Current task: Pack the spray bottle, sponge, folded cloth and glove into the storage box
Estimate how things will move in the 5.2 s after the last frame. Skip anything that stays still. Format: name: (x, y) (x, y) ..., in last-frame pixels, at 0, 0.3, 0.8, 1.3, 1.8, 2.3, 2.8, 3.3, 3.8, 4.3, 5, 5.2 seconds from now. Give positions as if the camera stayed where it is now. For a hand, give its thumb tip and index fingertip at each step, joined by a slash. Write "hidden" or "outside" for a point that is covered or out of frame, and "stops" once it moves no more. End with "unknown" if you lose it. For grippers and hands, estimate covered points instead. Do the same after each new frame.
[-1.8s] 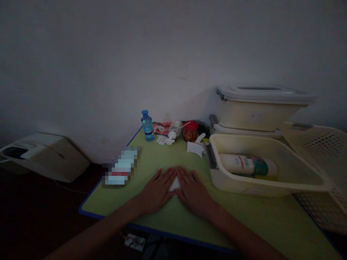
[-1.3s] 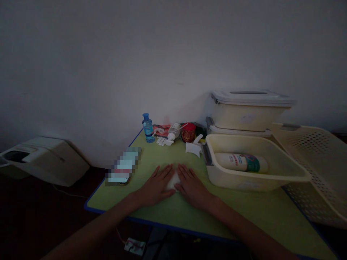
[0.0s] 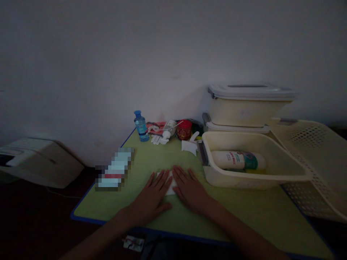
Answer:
white folded cloth: (171, 184) (168, 183) (167, 182) (171, 181) (169, 177) (169, 179) (169, 180) (168, 181) (168, 181) (175, 188) (173, 187) (173, 185)
left hand: (170, 202)/(174, 178) (161, 186)/(167, 176) (160, 190)/(163, 174) (161, 191)/(162, 173) (157, 183)/(159, 174) (153, 175)/(161, 179) (149, 181)/(160, 183) (163, 173)/(163, 175) (166, 174)/(167, 167) (168, 191)/(168, 175) (169, 196)/(172, 191) (168, 211)/(173, 189)
right hand: (174, 186)/(171, 171) (174, 186)/(171, 171) (175, 188)/(173, 169) (179, 187)/(178, 160) (181, 181)/(179, 175) (181, 179)/(177, 183) (184, 179)/(177, 184) (175, 189)/(173, 182) (182, 188)/(175, 184) (184, 178)/(181, 180) (181, 203)/(177, 194) (183, 197)/(178, 194)

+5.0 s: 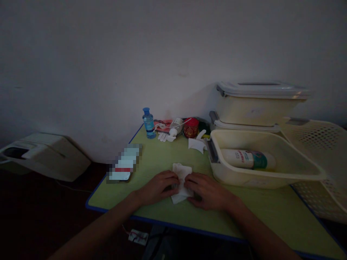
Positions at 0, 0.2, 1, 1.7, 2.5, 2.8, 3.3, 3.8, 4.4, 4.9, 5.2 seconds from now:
white folded cloth: (182, 183) (181, 181) (181, 177) (183, 171) stops
left hand: (178, 191)/(180, 187) (177, 205)/(181, 185) (173, 183)/(179, 184) (179, 169)/(177, 172) (178, 162)/(177, 161) (177, 161)/(177, 157) (176, 163)/(177, 156) (179, 163)/(181, 164) (180, 163)/(182, 165) (181, 165)/(182, 166) (181, 168)/(181, 169)
right hand: (190, 198)/(185, 190) (191, 193)/(186, 189) (188, 188)/(183, 185) (187, 169)/(186, 173) (186, 166)/(186, 167) (187, 165)/(187, 165) (187, 166)/(187, 164) (188, 165)/(189, 164) (186, 167)/(182, 169) (188, 179)/(184, 171) (188, 176)/(185, 173)

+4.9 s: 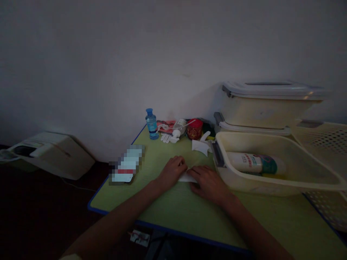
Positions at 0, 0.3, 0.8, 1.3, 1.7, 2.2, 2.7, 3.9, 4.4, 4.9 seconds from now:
white folded cloth: (186, 176) (185, 176) (187, 171) (181, 159) (184, 163) (177, 166) (179, 168) (180, 169) stops
left hand: (185, 168)/(185, 169) (184, 172)/(185, 172) (183, 172)/(185, 171) (184, 160)/(183, 159) (188, 165)/(186, 162) (180, 156)/(178, 165) (179, 157)/(181, 167) (183, 159)/(182, 166) (186, 162)/(181, 169) (186, 164)/(182, 169)
right hand: (192, 183)/(187, 175) (192, 180)/(188, 177) (191, 172)/(187, 170) (186, 168)/(190, 164) (186, 170)/(192, 168) (182, 175)/(183, 172) (182, 175)/(183, 178) (180, 177)/(184, 183) (183, 181)/(187, 186) (182, 181)/(187, 187)

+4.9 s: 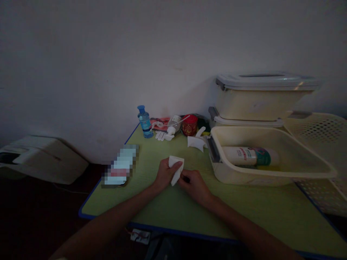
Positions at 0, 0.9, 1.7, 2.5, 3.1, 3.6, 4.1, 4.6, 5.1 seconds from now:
right hand: (178, 178)/(184, 185) (177, 178)/(180, 184) (174, 178)/(179, 181) (177, 175)/(179, 176) (175, 176)/(178, 178) (177, 170)/(180, 171) (176, 173)/(180, 176) stops

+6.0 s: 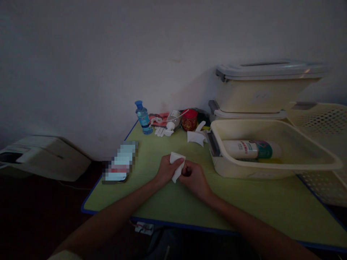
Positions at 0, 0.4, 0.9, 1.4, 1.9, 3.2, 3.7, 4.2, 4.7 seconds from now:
white folded cloth: (177, 165) (176, 164) (172, 161) (173, 162) (174, 162) (176, 159) (177, 158) (180, 177) (228, 160)
left hand: (185, 157)/(179, 164) (182, 155)/(177, 163) (176, 152)/(174, 157) (177, 153)/(176, 155) (178, 154)/(177, 156) (186, 163)/(180, 157) (184, 173)/(182, 156) (180, 197)/(181, 177) (218, 181)/(213, 151)
right hand: (178, 174)/(186, 176) (179, 174)/(181, 175) (177, 171)/(175, 173) (177, 168)/(178, 173) (176, 168)/(177, 174) (180, 163)/(185, 163) (180, 168)/(185, 156) (180, 179)/(185, 169) (232, 168)/(235, 156)

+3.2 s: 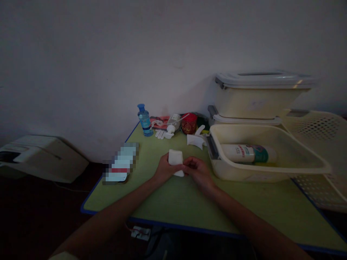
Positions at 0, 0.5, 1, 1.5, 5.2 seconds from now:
white folded cloth: (176, 161) (177, 160) (181, 178) (226, 162) hidden
left hand: (186, 165)/(180, 159) (183, 174)/(182, 159) (180, 197)/(181, 178) (216, 181)/(212, 153) (227, 176)/(232, 178)
right hand: (180, 165)/(185, 165) (180, 170)/(185, 158) (181, 180)/(185, 171) (229, 169)/(232, 158) (226, 170)/(220, 166)

